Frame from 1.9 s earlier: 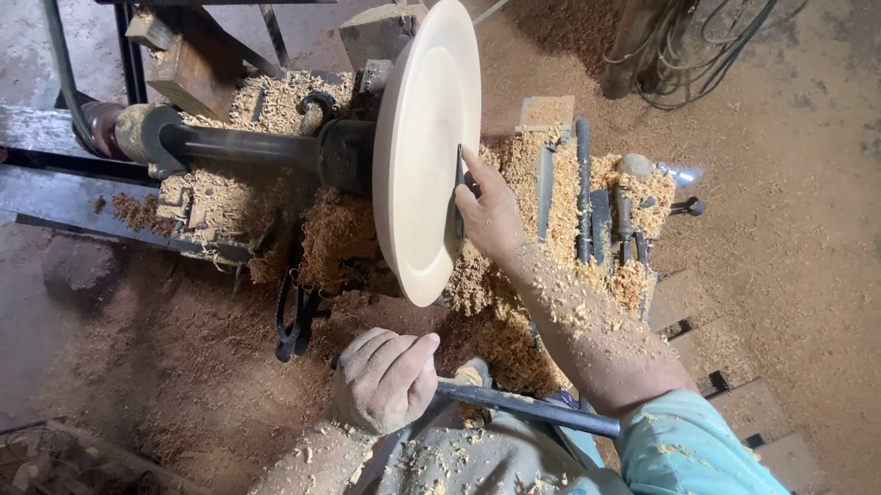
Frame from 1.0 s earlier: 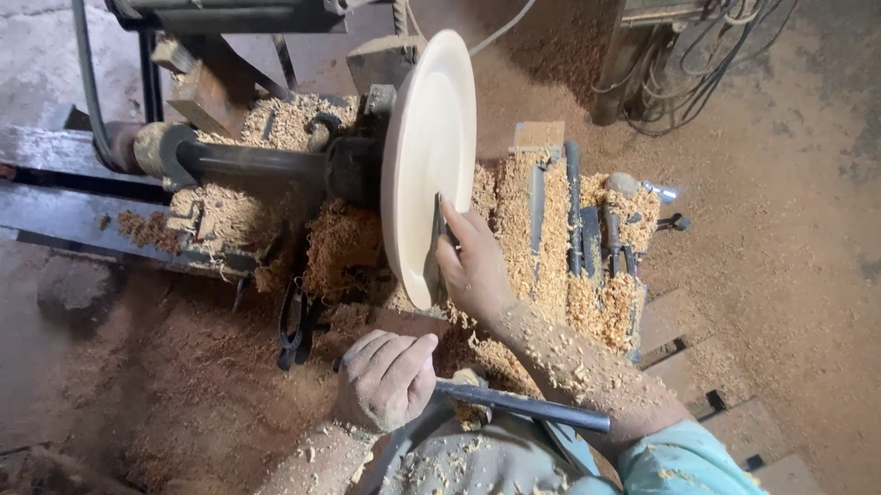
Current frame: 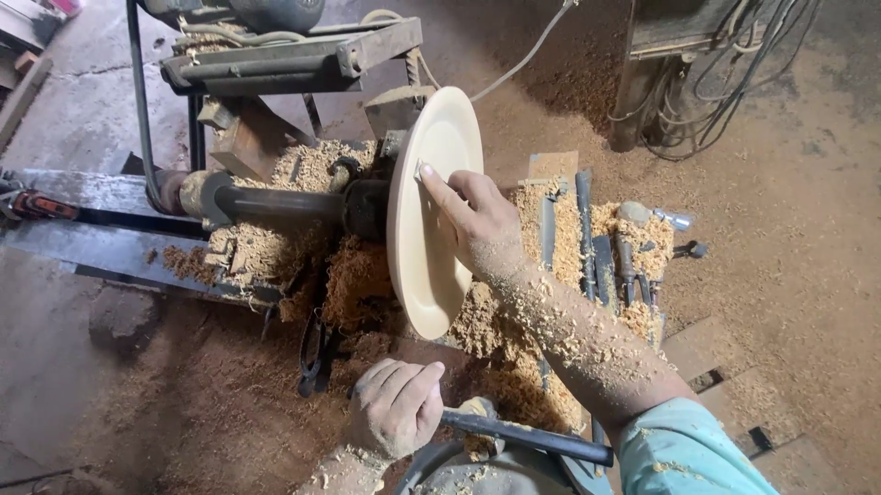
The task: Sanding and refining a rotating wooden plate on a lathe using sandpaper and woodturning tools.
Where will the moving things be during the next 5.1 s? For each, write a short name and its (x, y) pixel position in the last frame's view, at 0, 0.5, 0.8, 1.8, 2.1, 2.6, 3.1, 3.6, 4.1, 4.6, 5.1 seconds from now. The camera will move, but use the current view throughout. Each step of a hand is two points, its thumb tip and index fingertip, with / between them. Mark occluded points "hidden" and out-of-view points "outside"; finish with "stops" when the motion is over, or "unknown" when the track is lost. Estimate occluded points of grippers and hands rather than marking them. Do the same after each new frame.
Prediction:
flat metal scraper blade: (425, 179) (436, 158) (438, 146) (449, 143) (453, 142) (458, 150) (463, 161) (470, 182) (466, 267) (461, 280) (467, 291)
left hand: (433, 380)/(443, 366) (437, 378)/(444, 366) (438, 375)/(445, 363) (440, 374)/(447, 362) (438, 374)/(448, 361) (440, 377)/(448, 363) (440, 378)/(448, 363) (438, 375)/(449, 364) (429, 373)/(441, 363) (418, 380)/(433, 372) (388, 400)/(402, 406)
right hand: (452, 196)/(427, 173) (466, 180)/(440, 153) (470, 175)/(441, 139) (473, 171)/(451, 131) (461, 137)/(470, 157) (474, 173)/(460, 137) (479, 182)/(466, 147) (483, 201)/(472, 170) (472, 259)/(477, 258) (483, 294)/(456, 272) (482, 297)/(457, 274)

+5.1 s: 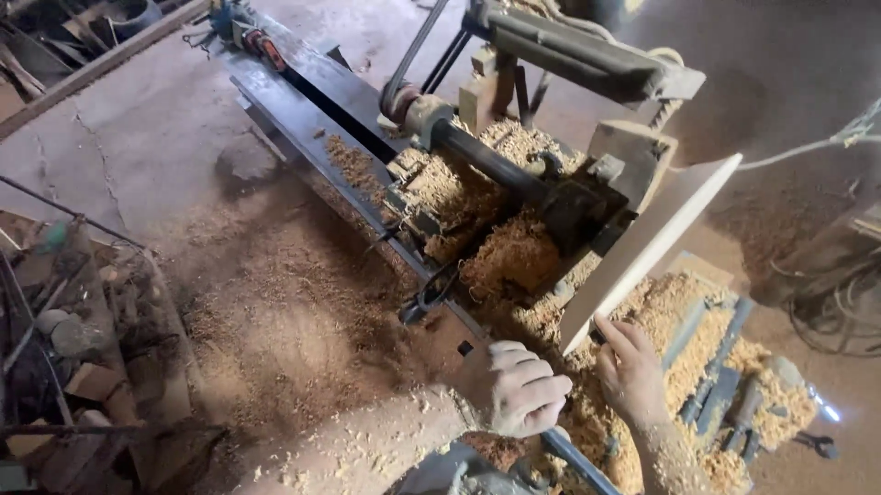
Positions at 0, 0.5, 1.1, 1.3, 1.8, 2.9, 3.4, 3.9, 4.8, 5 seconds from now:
flat metal scraper blade: (597, 334) (592, 337) (586, 351) (593, 351) (592, 355) (641, 274) (670, 247) (696, 209) (735, 212) (728, 209)
left hand: (549, 383)/(551, 395) (552, 385)/(551, 395) (564, 389)/(571, 404) (560, 386)/(550, 407) (558, 388)/(551, 401) (601, 399)/(605, 395) (608, 400)/(613, 396) (600, 401)/(608, 396) (590, 394)/(603, 393) (590, 391)/(605, 393)
right hand: (608, 348)/(599, 314) (599, 357)/(591, 323) (588, 367)/(583, 331) (590, 364)/(586, 331) (587, 361)/(585, 329) (625, 300)/(646, 274) (660, 263)/(680, 240) (683, 231)/(710, 209) (723, 219)/(742, 194) (717, 225)/(735, 202)

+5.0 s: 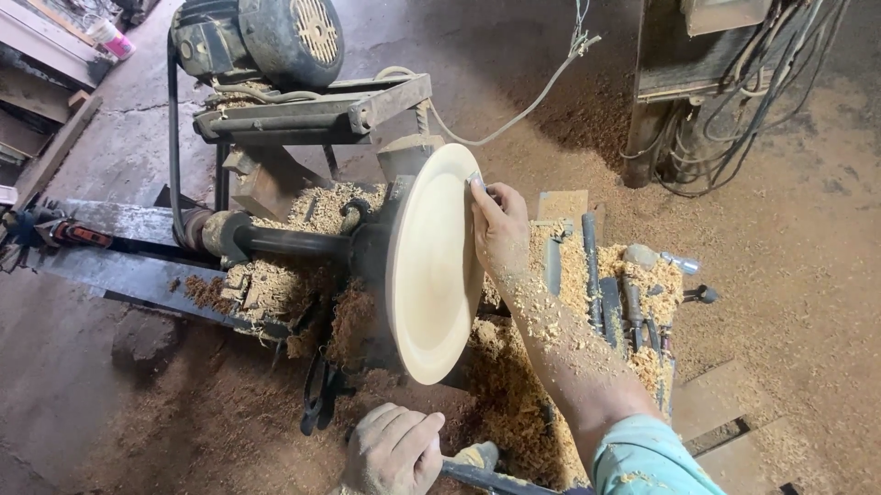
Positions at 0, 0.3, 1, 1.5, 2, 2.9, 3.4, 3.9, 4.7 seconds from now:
flat metal scraper blade: (474, 184) (476, 184) (481, 173) (481, 170) (481, 184) (473, 197) (478, 187) (484, 190) (476, 286)
right hand: (478, 200)/(472, 177) (477, 205)/(475, 178) (482, 196)/(481, 167) (483, 191)/(482, 163) (478, 210)/(480, 178) (469, 214)/(470, 187) (476, 213)/(478, 185) (482, 209)/(486, 183) (502, 296)/(489, 271)

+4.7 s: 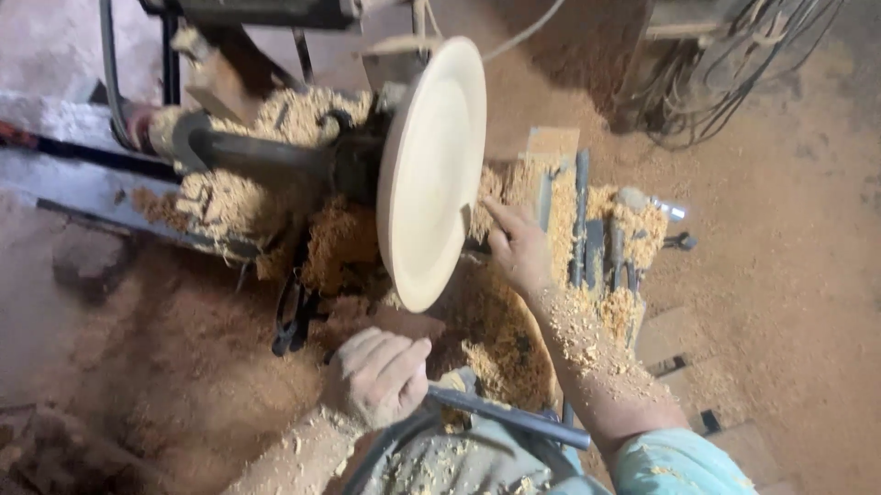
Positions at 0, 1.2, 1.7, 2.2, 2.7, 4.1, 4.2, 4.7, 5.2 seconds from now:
flat metal scraper blade: (469, 216) (454, 259) (460, 272) (453, 272) (458, 284) (334, 300) (309, 301) (306, 297) (330, 282)
left hand: (414, 355)/(430, 351) (419, 356)/(429, 347) (427, 356)/(431, 347) (424, 360)/(430, 349) (402, 370)/(407, 349) (324, 343)/(313, 305) (312, 340)/(306, 305) (308, 321)/(316, 285) (343, 312)/(354, 285)
right hand: (496, 229)/(484, 201) (464, 272)/(451, 249) (459, 287)/(462, 253) (451, 288)/(455, 254) (459, 295)/(450, 283) (344, 279)/(368, 282) (313, 277)/(328, 254) (311, 267)/(286, 183) (321, 256)/(287, 186)

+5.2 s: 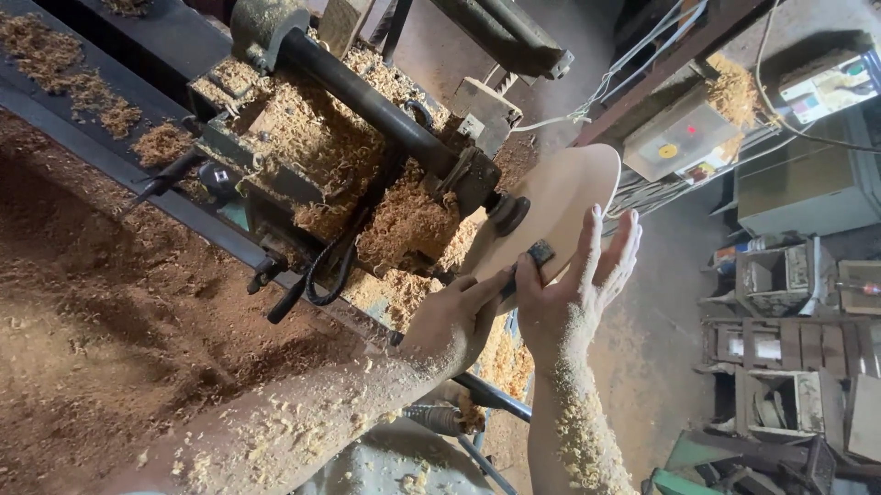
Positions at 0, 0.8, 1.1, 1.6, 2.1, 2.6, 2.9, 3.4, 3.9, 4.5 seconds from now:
flat metal scraper blade: (512, 281) (543, 285) (541, 287) (546, 290) (538, 293) (512, 282) (509, 280) (526, 293) (536, 290) (540, 291)
left hand: (483, 307)/(500, 287) (506, 315)/(533, 296) (502, 312)/(530, 298) (523, 310)/(548, 296) (517, 313)/(533, 291) (493, 304)/(511, 282) (492, 300)/(508, 277) (501, 310)/(526, 290) (507, 313)/(531, 300) (515, 310)/(534, 294)
right hand: (524, 258)/(594, 208) (552, 271)/(589, 271) (556, 276)/(563, 284) (561, 278)/(568, 290) (553, 272)/(631, 228) (524, 267)/(584, 213) (520, 258)/(583, 207) (538, 273)/(618, 231) (551, 278)/(562, 279) (556, 277)/(572, 282)

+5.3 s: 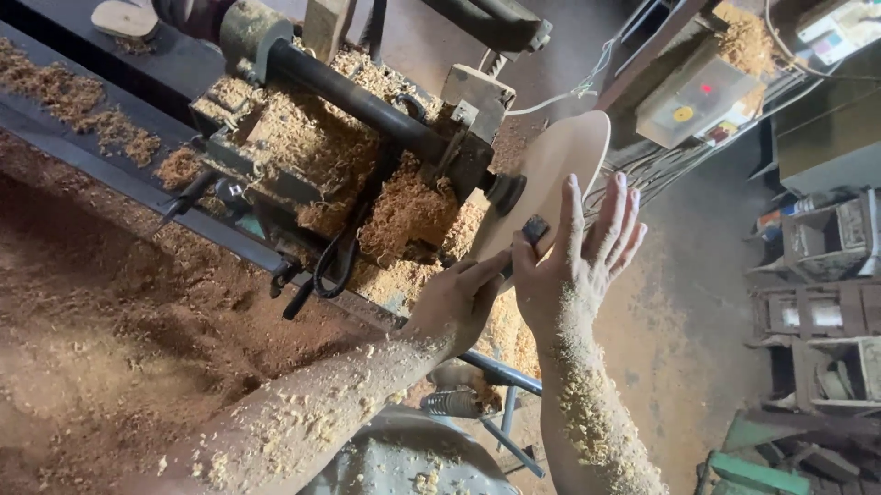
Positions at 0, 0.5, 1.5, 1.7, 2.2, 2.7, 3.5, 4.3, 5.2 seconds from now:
flat metal scraper blade: (512, 257) (515, 262) (511, 258) (512, 257) (560, 297) (533, 293) (505, 290) (502, 273) (494, 292)
left hand: (499, 279)/(513, 256) (497, 282)/(516, 258) (492, 277)/(508, 256) (492, 278)/(510, 255) (522, 317)/(549, 293) (562, 359)/(568, 346) (571, 354)/(568, 346) (572, 354)/(572, 347) (574, 357)/(573, 352)
right hand: (522, 238)/(573, 176) (529, 239)/(579, 185) (527, 238)/(578, 181) (530, 237)/(581, 183) (569, 291)/(557, 278) (571, 290)/(560, 262) (502, 296)/(502, 274) (505, 286)/(507, 270) (487, 303)/(495, 277)

